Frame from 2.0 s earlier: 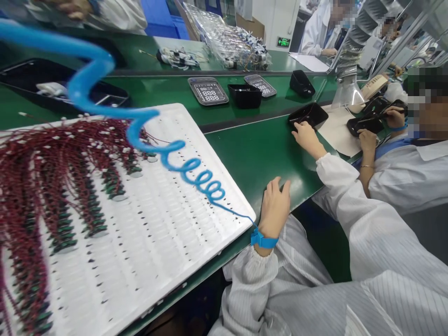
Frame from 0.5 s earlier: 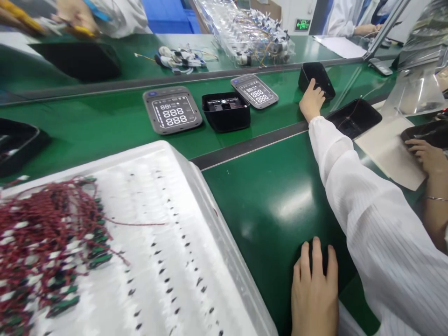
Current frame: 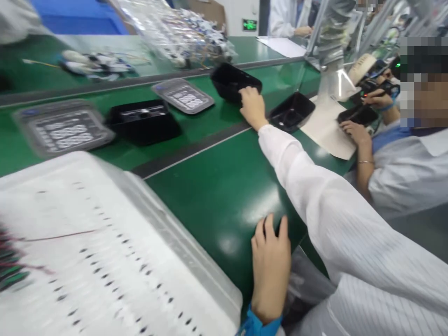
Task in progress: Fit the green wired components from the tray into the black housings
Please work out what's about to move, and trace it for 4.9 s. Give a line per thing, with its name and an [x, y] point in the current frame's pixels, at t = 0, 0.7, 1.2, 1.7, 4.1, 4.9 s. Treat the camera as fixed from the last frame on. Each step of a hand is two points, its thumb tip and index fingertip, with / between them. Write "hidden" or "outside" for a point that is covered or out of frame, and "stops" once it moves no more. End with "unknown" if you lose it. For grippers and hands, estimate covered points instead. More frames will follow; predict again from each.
black plastic housing: [234, 83] [248, 138] [249, 168] stops
green component with red wire: hidden hidden hidden outside [61, 265] [268, 185]
left hand: [275, 235]/[282, 218] [285, 235]/[286, 219] [278, 228]/[282, 207] [282, 230]/[283, 215] [277, 233]/[282, 216] [276, 235]/[283, 213]
right hand: [248, 104]/[240, 94] [252, 166]/[245, 155] [229, 232]/[215, 229] outside [39, 271]/[103, 223] [274, 178]/[270, 184]

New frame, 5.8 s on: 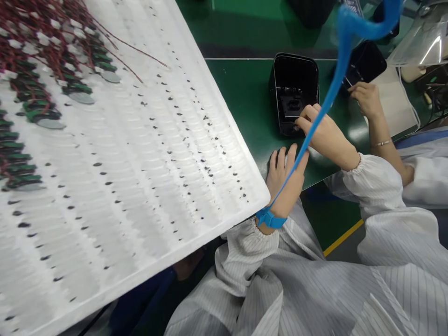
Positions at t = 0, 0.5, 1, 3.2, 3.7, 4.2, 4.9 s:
black plastic housing: [295, 93] [295, 93] [295, 93] hidden [348, 68] [339, 75] [344, 65]
right hand: [302, 126]/[294, 129] [295, 120]/[293, 121] [297, 114]/[284, 108] unknown

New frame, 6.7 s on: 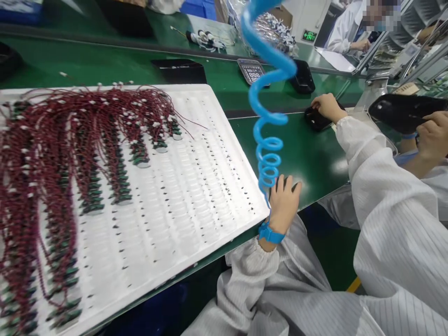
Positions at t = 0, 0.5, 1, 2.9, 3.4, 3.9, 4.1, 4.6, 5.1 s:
black plastic housing: [319, 117] [324, 113] [329, 108] hidden hidden hidden hidden hidden hidden
black plastic housing: [302, 77] [294, 75] [288, 75] [259, 161] stops
green component with red wire: hidden hidden hidden [133, 161] [133, 161] [134, 162] [135, 163] [140, 162] [143, 161]

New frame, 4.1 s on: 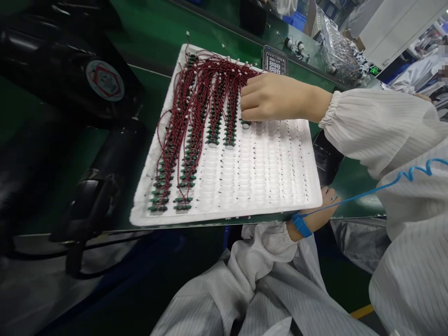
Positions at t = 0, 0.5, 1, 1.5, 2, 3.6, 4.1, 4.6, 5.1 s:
black plastic housing: [327, 159] [327, 159] [327, 159] [327, 159] [327, 159] [330, 152] [328, 149] stops
green component with red wire: [246, 123] [246, 124] [247, 124] [242, 103] [365, 146] [313, 175] hidden hidden hidden
left hand: [328, 203]/[333, 201] [328, 202]/[331, 203] [327, 205]/[331, 204] [327, 201]/[329, 205] [326, 206]/[331, 206] [319, 193]/[319, 177] unknown
right hand: [242, 109]/[253, 119] [249, 118]/[254, 118] [248, 117]/[255, 120] [236, 89]/[242, 93] [356, 148]/[368, 142] [315, 171]/[314, 176] [310, 160]/[308, 159] unknown

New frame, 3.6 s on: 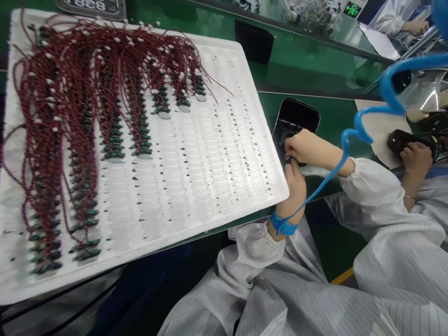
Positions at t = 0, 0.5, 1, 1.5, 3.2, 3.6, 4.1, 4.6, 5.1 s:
black plastic housing: [296, 128] [297, 125] [298, 122] [298, 123] [297, 127] [309, 134] [337, 122] [357, 120] [422, 132]
right hand: [289, 152]/[291, 158] [280, 141]/[279, 141] unknown

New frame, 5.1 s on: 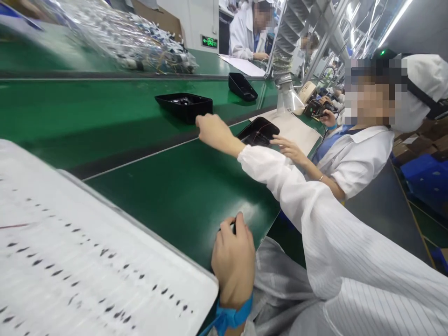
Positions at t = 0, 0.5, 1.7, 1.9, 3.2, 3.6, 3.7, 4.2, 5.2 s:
black plastic housing: [242, 87] [242, 87] [224, 87] [227, 92] [226, 201] [223, 203] stops
left hand: [240, 226]/[242, 216] [244, 238]/[245, 208] [243, 240]/[240, 212] [243, 232]/[246, 219] [247, 209]/[237, 190] [251, 210]/[250, 198] [251, 210]/[249, 199] [248, 208]/[247, 195] [250, 207]/[247, 194]
right hand: [206, 128]/[199, 126] [226, 100]/[230, 95] [229, 105]/[225, 101] [230, 109]/[225, 104] [160, 201]/[149, 204] outside unknown

